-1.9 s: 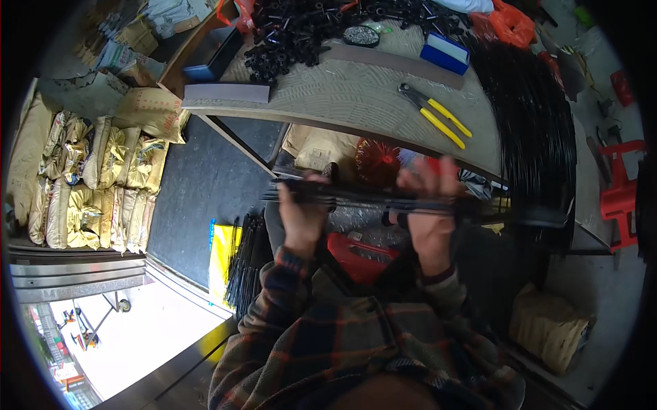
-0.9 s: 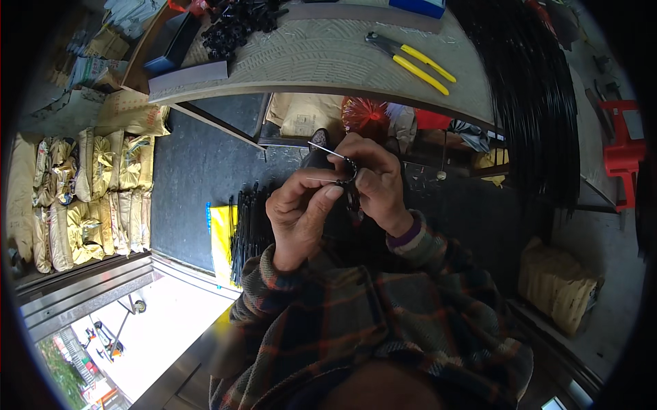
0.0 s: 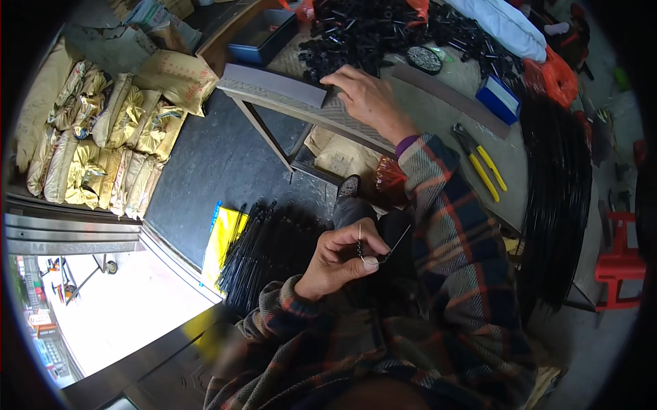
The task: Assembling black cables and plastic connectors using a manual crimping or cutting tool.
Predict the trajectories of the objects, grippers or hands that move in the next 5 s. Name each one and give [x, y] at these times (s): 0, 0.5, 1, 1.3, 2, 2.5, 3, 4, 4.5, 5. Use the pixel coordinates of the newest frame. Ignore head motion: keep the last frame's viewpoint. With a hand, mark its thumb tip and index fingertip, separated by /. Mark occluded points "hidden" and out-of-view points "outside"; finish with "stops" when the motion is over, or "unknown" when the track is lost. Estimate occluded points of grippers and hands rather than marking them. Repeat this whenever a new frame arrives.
bundle of black umbrella ribs: [370, 254] [357, 236] [435, 230] [449, 236] [452, 233] [439, 231] [437, 241] [384, 285] [374, 301] [367, 274]
black plastic ring connector: [331, 88] [359, 100] [453, 209] [464, 219] [467, 219] [452, 219] [444, 223] [391, 278] [376, 299] [366, 270]
left hand: [379, 267]/[378, 256] [366, 247]/[367, 228] [441, 238]/[444, 213] [455, 244]/[456, 222] [458, 241]/[459, 221] [442, 238]/[442, 212] [438, 236]/[439, 204] [385, 286]/[389, 262] [372, 308]/[373, 286] [361, 280]/[363, 264]
right hand: [342, 92]/[330, 82] [356, 107]/[354, 86] [464, 215]/[460, 200] [472, 225]/[471, 213] [476, 224]/[477, 215] [452, 232]/[463, 214] [454, 234]/[461, 222] [382, 305]/[398, 282] [384, 318]/[387, 293] [367, 282]/[388, 269]

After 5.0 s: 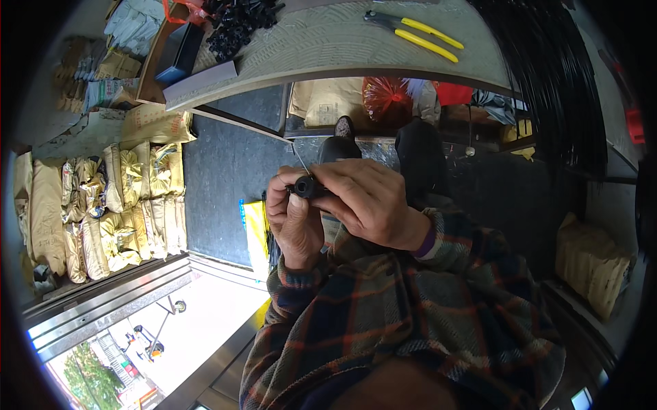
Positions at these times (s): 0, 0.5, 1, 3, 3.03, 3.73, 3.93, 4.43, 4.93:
bundle of black umbrella ribs: [308, 191] [307, 194] [328, 207] [356, 230] [354, 228] [370, 237] [360, 226] [354, 211] [329, 193]
black plastic ring connector: [305, 187] [303, 189] [320, 206] [351, 231] [350, 228] [365, 237] [355, 227] [351, 211] [326, 191]
yellow-handled cutting pliers: [413, 33] [413, 33] [413, 33] [426, 221] [421, 213] [439, 235] [426, 217] [417, 193] [396, 180]
left hand: [301, 198]/[305, 182] [309, 194]/[297, 164] [340, 214]/[333, 194] [379, 264]/[378, 205] [381, 262]/[378, 204] [385, 269]/[400, 220] [384, 258]/[383, 205] [386, 235]/[376, 185] [327, 200]/[343, 160]
right hand: [316, 200]/[323, 175] [321, 193]/[315, 171] [342, 199]/[326, 187] [443, 256]/[429, 215] [442, 259]/[427, 216] [468, 274]/[431, 234] [429, 236]/[419, 185] [439, 190]/[422, 173] [393, 189]/[394, 172]

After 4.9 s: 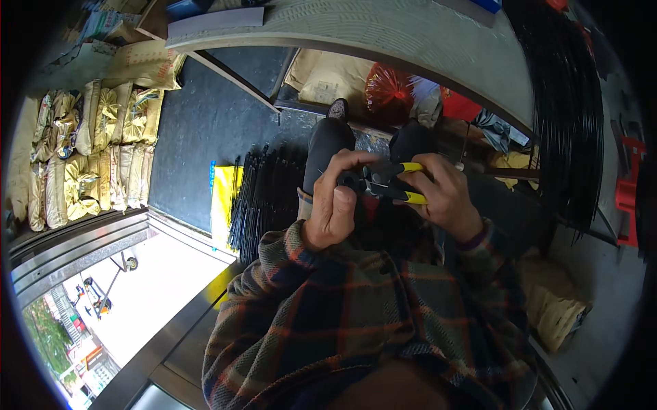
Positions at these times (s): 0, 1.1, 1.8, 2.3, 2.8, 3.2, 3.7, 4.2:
bundle of black umbrella ribs: [350, 184] [302, 143] [332, 154] [367, 178] [368, 184] [334, 175] [339, 173] [332, 176]
black plastic ring connector: [347, 181] [299, 142] [328, 151] [365, 174] [365, 182] [332, 172] [337, 169] [329, 174]
yellow-handled cutting pliers: [401, 181] outside [388, 76] [439, 116] [452, 159] [419, 139] [421, 170] [420, 159]
left hand: [354, 194]/[369, 151] [292, 148]/[327, 132] [297, 153]/[353, 139] [346, 174]/[384, 157] [345, 187]/[385, 162] [306, 181]/[360, 151] [322, 180]/[365, 155] [323, 184]/[358, 134]
right hand: [403, 192]/[408, 175] outside [354, 139]/[361, 134] [396, 159]/[402, 143] [386, 186]/[390, 176] [354, 179]/[362, 170] [436, 167]/[430, 154] [452, 144]/[452, 134]

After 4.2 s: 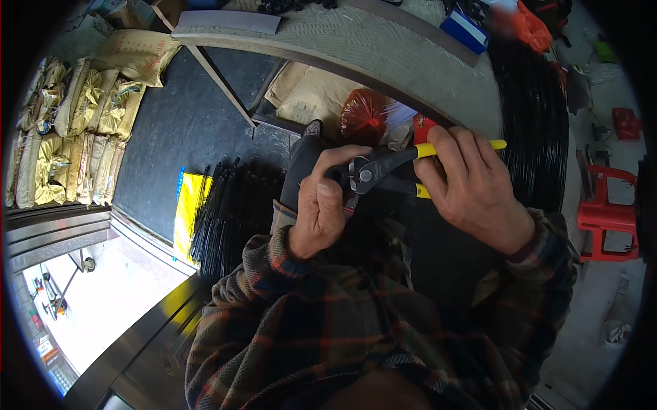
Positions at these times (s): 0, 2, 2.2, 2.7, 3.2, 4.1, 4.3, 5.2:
bundle of black umbrella ribs: [338, 178] [240, 194] hidden hidden hidden hidden hidden hidden
yellow-handled cutting pliers: [416, 170] [455, 76] stops
bundle of black umbrella ribs: hidden hidden hidden [520, 113] [549, 62] [518, 28] [484, 63] [481, 62]
left hand: [336, 182]/[360, 145] [246, 183]/[233, 166] [257, 166]/[248, 149] [284, 175]/[280, 162] [306, 176]/[304, 165] [537, 30]/[519, 29] [511, 25]/[512, 25] [470, 37]/[460, 24]
right hand: [438, 161]/[440, 153] [509, 115]/[522, 108] [504, 102]/[519, 103] [523, 99]/[525, 102] [558, 45]/[557, 53] [505, 56]/[515, 36] [474, 116]/[463, 85] [488, 81]/[461, 70]

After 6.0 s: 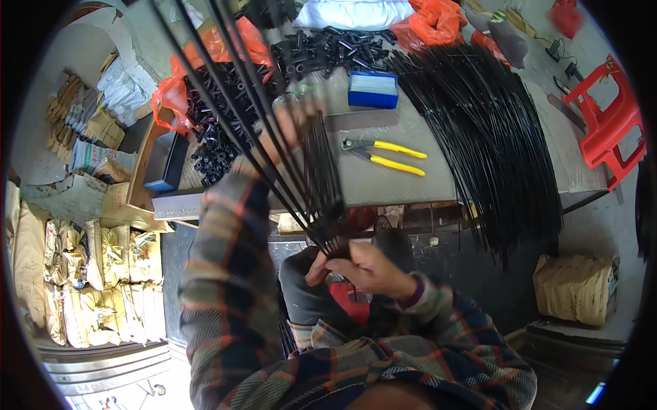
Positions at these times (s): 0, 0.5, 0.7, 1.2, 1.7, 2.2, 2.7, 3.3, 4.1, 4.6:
bundle of black umbrella ribs: [320, 200] [335, 189] [331, 181] [343, 170] [341, 168] [342, 166] [341, 169] [340, 171] [338, 176] [339, 177]
left hand: [331, 117]/[343, 107] [324, 210]/[333, 156] [345, 214]/[349, 168] [348, 210]/[355, 164] [351, 214]/[355, 163] [353, 208]/[352, 161] [351, 208]/[351, 160] [353, 208]/[349, 158] stops
right hand: [352, 248]/[339, 250] [341, 237]/[332, 237] [342, 234]/[341, 226] [354, 82]/[355, 83] [365, 61]/[363, 63] [397, 80]/[398, 82] [365, 106]/[360, 104] [355, 104]/[351, 103] [365, 107]/[365, 104] [385, 81]/[384, 77]

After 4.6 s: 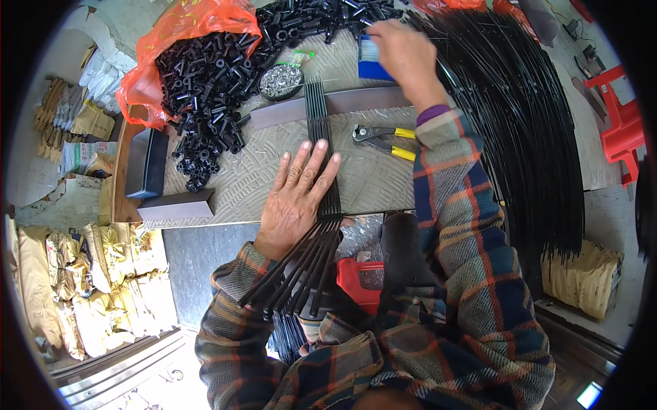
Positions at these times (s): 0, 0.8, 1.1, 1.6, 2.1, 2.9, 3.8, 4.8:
bundle of black umbrella ribs: [325, 184] [327, 192] [326, 191] [324, 192] [321, 192] [327, 189] [326, 193] [326, 171]
left hand: [351, 216]/[338, 154] [354, 236]/[335, 171] [353, 238]/[334, 170] [352, 238]/[342, 176] [348, 239]/[337, 178] [356, 241]/[336, 167] [351, 241]/[338, 174] [351, 221]/[342, 163]
right hand: [375, 44]/[374, 39] [346, 84]/[333, 85] [349, 81]/[333, 83] [349, 81]/[334, 81] [343, 83]/[331, 84] [341, 81]/[331, 80] [336, 83]/[325, 73] [386, 52]/[389, 48]

